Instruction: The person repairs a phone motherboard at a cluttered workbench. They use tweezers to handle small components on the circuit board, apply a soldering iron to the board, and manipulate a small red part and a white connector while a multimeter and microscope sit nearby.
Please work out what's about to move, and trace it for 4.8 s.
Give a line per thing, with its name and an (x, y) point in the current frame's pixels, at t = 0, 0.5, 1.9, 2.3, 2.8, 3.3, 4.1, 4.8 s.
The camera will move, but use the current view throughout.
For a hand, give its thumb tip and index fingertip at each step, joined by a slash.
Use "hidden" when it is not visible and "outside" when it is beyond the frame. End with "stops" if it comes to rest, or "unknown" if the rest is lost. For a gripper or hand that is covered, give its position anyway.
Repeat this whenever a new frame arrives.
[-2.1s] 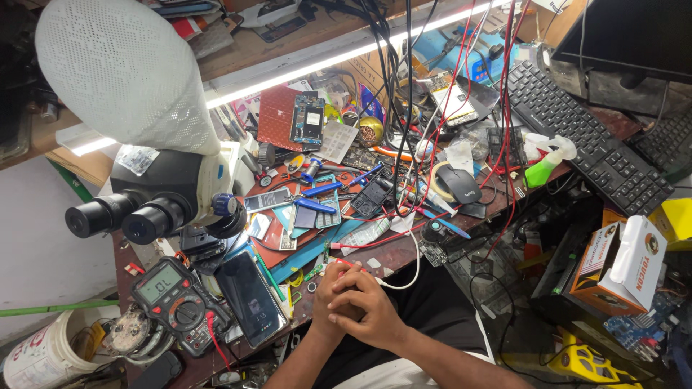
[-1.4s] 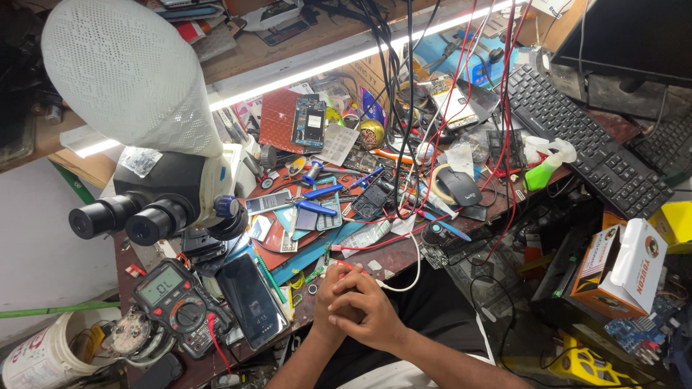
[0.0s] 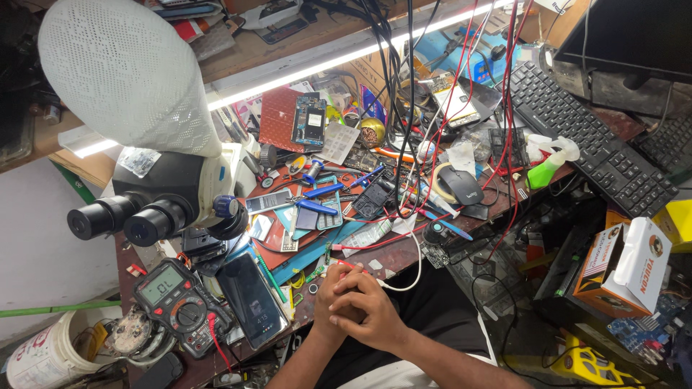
left hand: (364, 284)/(362, 264) (365, 285)/(362, 263) (364, 285)/(362, 264) (364, 286)/(362, 263) (364, 288)/(363, 264) (362, 287)/(362, 264) (377, 289)/(365, 267) (376, 294)/(367, 275)
right hand: (334, 321)/(338, 310) (334, 321)/(337, 310) (333, 321)/(336, 310) (334, 317)/(338, 310) (335, 318)/(339, 310) (335, 319)/(339, 309) (366, 322)/(371, 290) (452, 301)/(457, 270)

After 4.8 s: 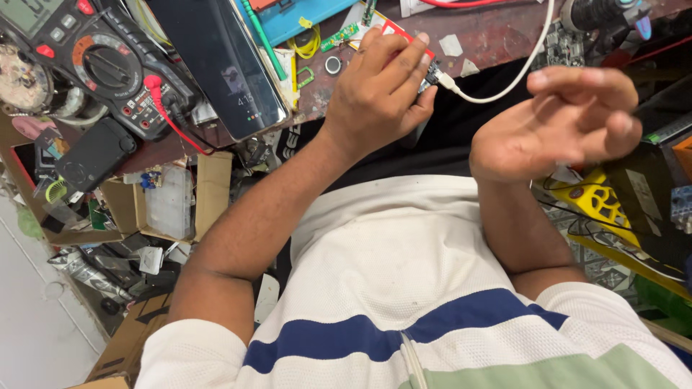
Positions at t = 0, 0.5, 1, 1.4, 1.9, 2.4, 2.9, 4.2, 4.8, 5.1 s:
white charging cable: (537, 52) (546, 41) (540, 43) (541, 42) (539, 47) (534, 44) (542, 48) hidden hidden hidden
red phone battery: (402, 43) (399, 53) (389, 49) (390, 49) (394, 49) (395, 44) (398, 47) (422, 69) stops
left hand: (424, 92)/(424, 58) (412, 91)/(417, 63) (401, 90)/(408, 64) (402, 89)/(409, 63) (409, 90)/(411, 63) (413, 83)/(411, 62) (413, 81)/(413, 62) (416, 85)/(426, 62) (422, 96)/(423, 68) (421, 97)/(421, 70)
right hand: (567, 157)/(616, 107) (456, 90)/(458, 79) (441, 95)/(439, 89) (444, 95)/(442, 89) (446, 94)/(454, 84) (447, 96)/(457, 94) (463, 105)/(474, 106) (447, 91)/(454, 84) (443, 88)/(449, 81) (444, 89)/(449, 81)

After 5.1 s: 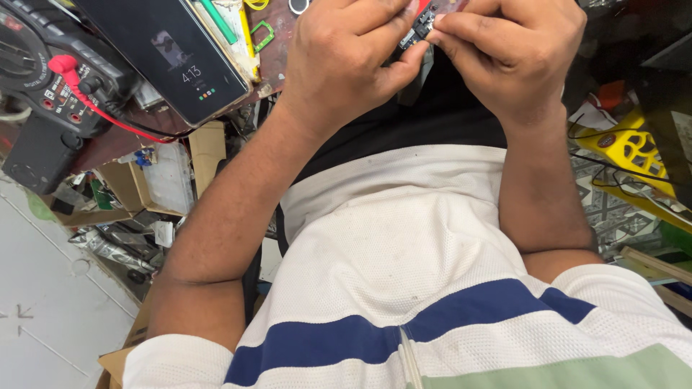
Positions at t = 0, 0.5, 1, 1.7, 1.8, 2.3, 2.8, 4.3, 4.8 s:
red phone battery: (417, 6) (412, 6) (407, 4) (407, 5) (407, 5) (407, 4) (398, 21) hidden hidden
phone motherboard with white-backed display: (419, 29) (431, 27) (442, 22) (447, 22) (447, 22) (447, 18) (439, 7) outside outside
right hand: (444, 36)/(449, 23) (457, 34)/(449, 25) (460, 35)/(446, 27) (465, 36)/(449, 28) (465, 36)/(451, 30) (464, 39)/(449, 29) (457, 37)/(447, 28) (465, 30)/(454, 34) outside

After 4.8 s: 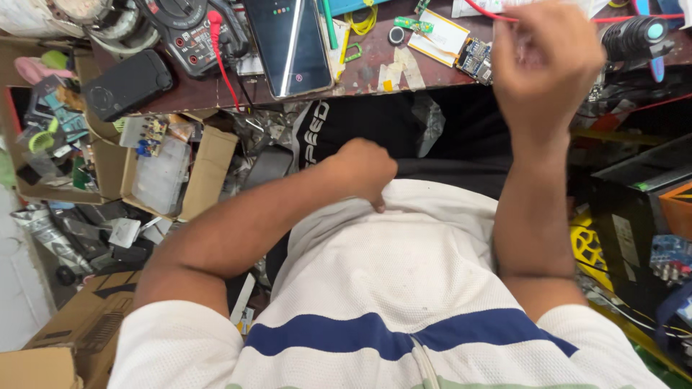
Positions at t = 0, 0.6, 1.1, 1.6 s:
left hand: (380, 215)/(371, 186) (396, 155)/(385, 150) (413, 139)/(434, 123) (382, 109)/(384, 108)
right hand: (515, 37)/(515, 23) outside (328, 67)/(317, 55) (366, 76)/(387, 15)

